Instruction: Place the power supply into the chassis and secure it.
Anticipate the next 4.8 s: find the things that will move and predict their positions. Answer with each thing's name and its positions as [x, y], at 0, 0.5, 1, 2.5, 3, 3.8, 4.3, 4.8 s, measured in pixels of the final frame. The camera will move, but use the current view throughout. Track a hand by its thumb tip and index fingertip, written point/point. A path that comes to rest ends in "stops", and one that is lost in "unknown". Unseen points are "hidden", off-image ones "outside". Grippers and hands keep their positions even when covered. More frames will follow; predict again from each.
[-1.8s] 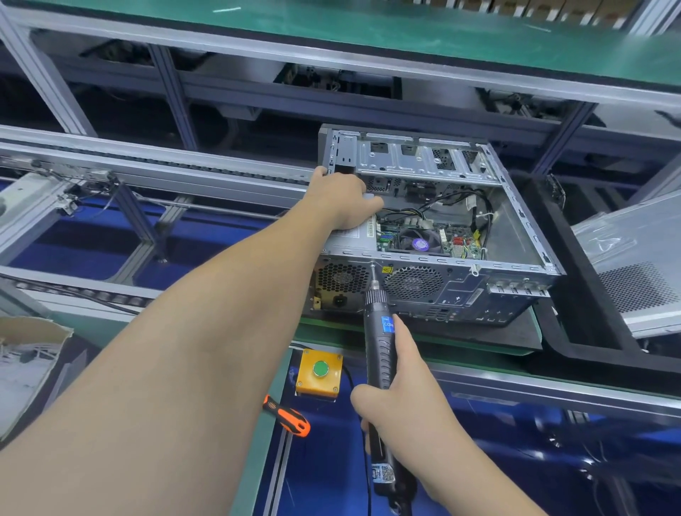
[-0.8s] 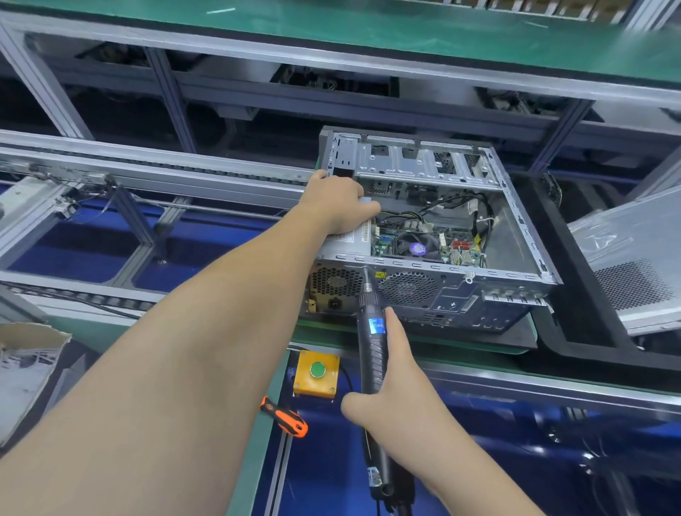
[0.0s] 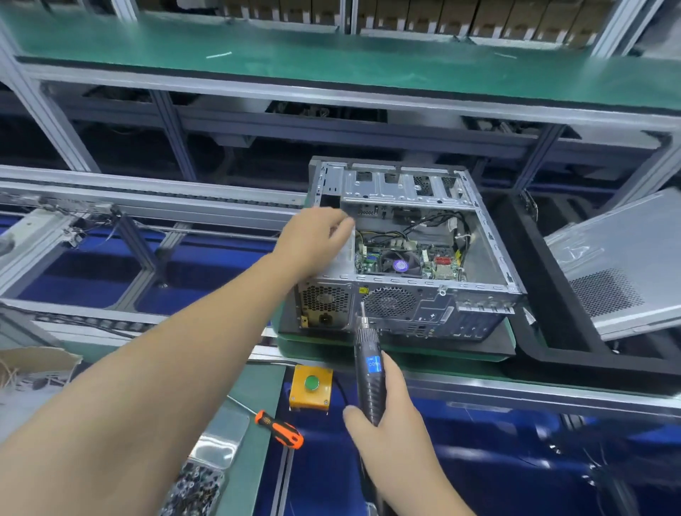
black corded electric screwdriver: [371, 410] [436, 349] [566, 287] [581, 219] [562, 232] [399, 337] [381, 302] [359, 352]
left hand: [348, 219]/[336, 239] [342, 281]/[345, 268] [531, 250]/[534, 249] [523, 149]/[528, 159] [493, 150]/[501, 157] [296, 206]/[307, 210] [314, 200]/[317, 204] [303, 207]/[303, 225]
right hand: [349, 407]/[372, 343] [415, 344]/[431, 290] [542, 283]/[558, 249] [583, 229]/[555, 202] [558, 249]/[537, 203] [372, 343]/[364, 300] [359, 305]/[357, 275] [324, 379]/[345, 297]

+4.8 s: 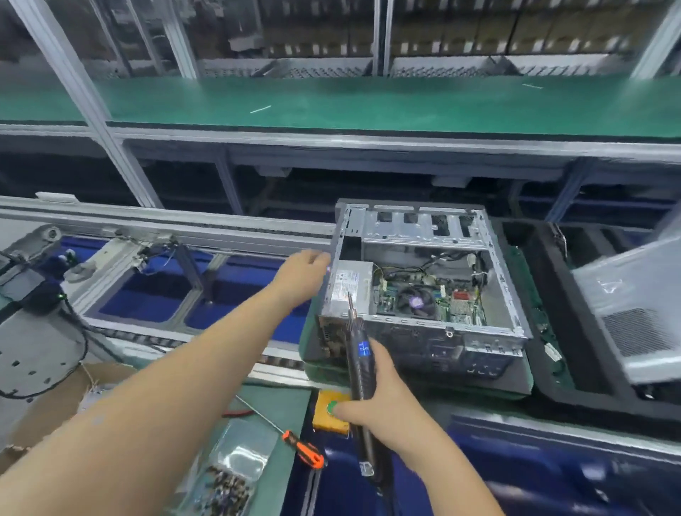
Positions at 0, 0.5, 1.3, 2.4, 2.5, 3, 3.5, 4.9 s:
black corded electric screwdriver: [364, 390] [329, 427] [315, 419] [312, 421] [313, 417] [309, 412] hidden [309, 410]
left hand: [325, 254]/[325, 268] [359, 260]/[353, 270] [351, 254]/[355, 271] [335, 331]/[337, 333] [336, 330]/[338, 332] [336, 327]/[340, 330] [341, 332]/[343, 334] [324, 264]/[332, 252]
right hand: [333, 412]/[354, 341] [300, 446]/[343, 357] [292, 439]/[326, 353] [289, 438]/[326, 349] [289, 434]/[325, 346] [281, 428]/[326, 338] unknown

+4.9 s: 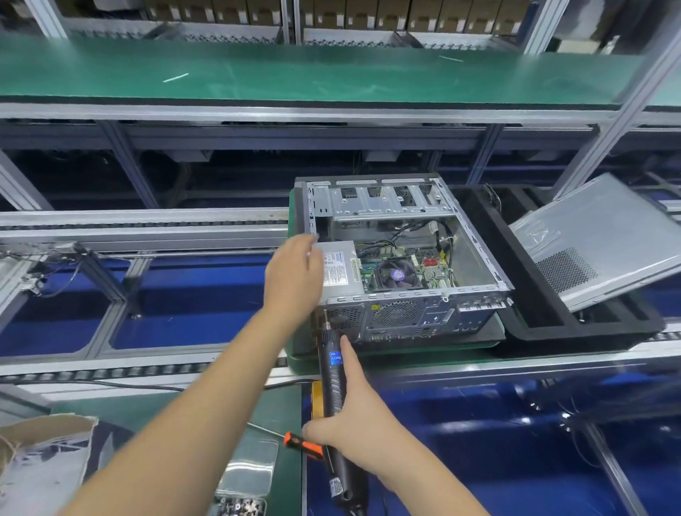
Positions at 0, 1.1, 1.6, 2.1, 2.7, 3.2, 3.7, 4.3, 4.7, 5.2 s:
black corded electric screwdriver: [335, 406] [335, 405] [432, 355] [539, 261] [529, 257] [527, 263] [537, 250] [563, 223] [541, 261] [449, 347]
left hand: [313, 248]/[315, 234] [335, 251]/[329, 243] [347, 239]/[339, 236] [472, 203]/[477, 218] [475, 246]/[470, 245] [462, 264]/[455, 266] [483, 228]/[479, 234] [499, 162]/[490, 162] [471, 190]/[460, 191] [328, 276]/[323, 272]
right hand: [301, 431]/[341, 330] [308, 424]/[346, 323] [403, 342]/[417, 277] [524, 250]/[519, 214] [520, 251]/[508, 244] [521, 257]/[507, 252] [530, 243]/[516, 235] [561, 225]/[540, 213] [538, 271]/[505, 231] [435, 367]/[407, 325]

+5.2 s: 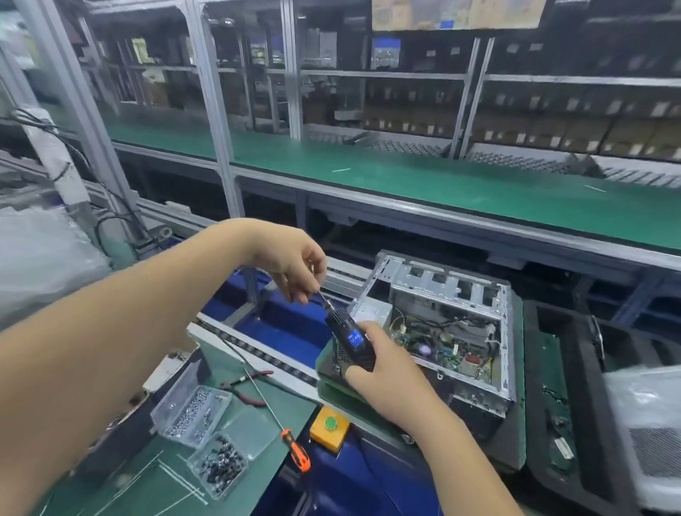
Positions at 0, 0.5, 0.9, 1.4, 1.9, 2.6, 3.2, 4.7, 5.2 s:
black corded electric screwdriver: [368, 366] [358, 358] [371, 349] [396, 343] [402, 339] [404, 364] [396, 385] [342, 465] [338, 462]
left hand: [316, 290]/[316, 288] [304, 280]/[303, 277] [310, 274]/[308, 271] [362, 262]/[361, 268] [359, 247]/[364, 254] [376, 265]/[374, 287] [374, 289]/[375, 307] [399, 307]/[378, 310] [395, 296]/[376, 304]
right hand: [351, 372]/[347, 337] [342, 365]/[335, 330] [352, 360]/[345, 315] [381, 348]/[371, 313] [383, 337]/[380, 311] [384, 361]/[386, 336] [383, 378]/[388, 356] [330, 460]/[343, 427] [324, 460]/[350, 420]

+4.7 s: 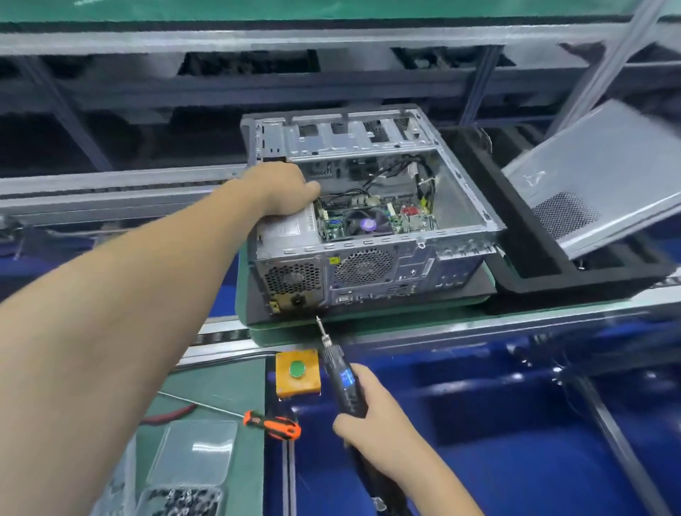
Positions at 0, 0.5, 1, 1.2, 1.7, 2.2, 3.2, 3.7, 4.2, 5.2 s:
black corded electric screwdriver: [356, 417] [346, 415] [333, 423] [330, 421] [339, 413] [340, 409] [342, 398] [340, 394] [342, 395] [341, 399]
left hand: [316, 185]/[287, 203] [306, 169]/[283, 195] [220, 283]/[231, 278] [307, 339]/[317, 346] [325, 317]/[329, 323] [326, 313]/[331, 318] [327, 311]/[326, 317] [315, 326]/[339, 334] [317, 328]/[340, 335] [296, 289]/[305, 289]
right hand: [338, 423]/[330, 373] [326, 425]/[331, 359] [304, 443]/[337, 353] [307, 441]/[335, 349] [317, 436]/[334, 340] [316, 433]/[332, 336] [313, 422]/[335, 321] [321, 415]/[340, 325] [319, 419]/[343, 323] [320, 422]/[342, 326]

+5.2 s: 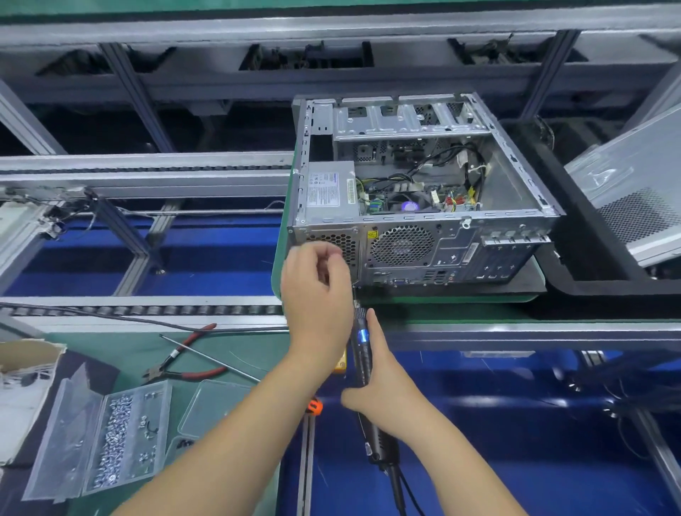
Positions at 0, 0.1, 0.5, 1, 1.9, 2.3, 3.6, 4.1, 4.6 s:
black corded electric screwdriver: [366, 378] [367, 377] [370, 376] [375, 378] [365, 341] [365, 343] [367, 392] [373, 383] [376, 386]
left hand: [331, 257]/[340, 258] [333, 188]/[338, 190] [375, 158]/[332, 164] [386, 185]/[358, 192] [360, 197]/[342, 203] [346, 212]/[336, 203] [356, 331]/[377, 359] [362, 368]/[381, 377] [364, 378]/[407, 398]
right hand: [343, 397]/[373, 305] [342, 394]/[370, 305] [346, 347]/[358, 334] [347, 326]/[356, 333] [354, 326]/[354, 329] [352, 334]/[363, 328] [336, 320]/[348, 324] [337, 320]/[353, 331] [343, 151]/[336, 172]

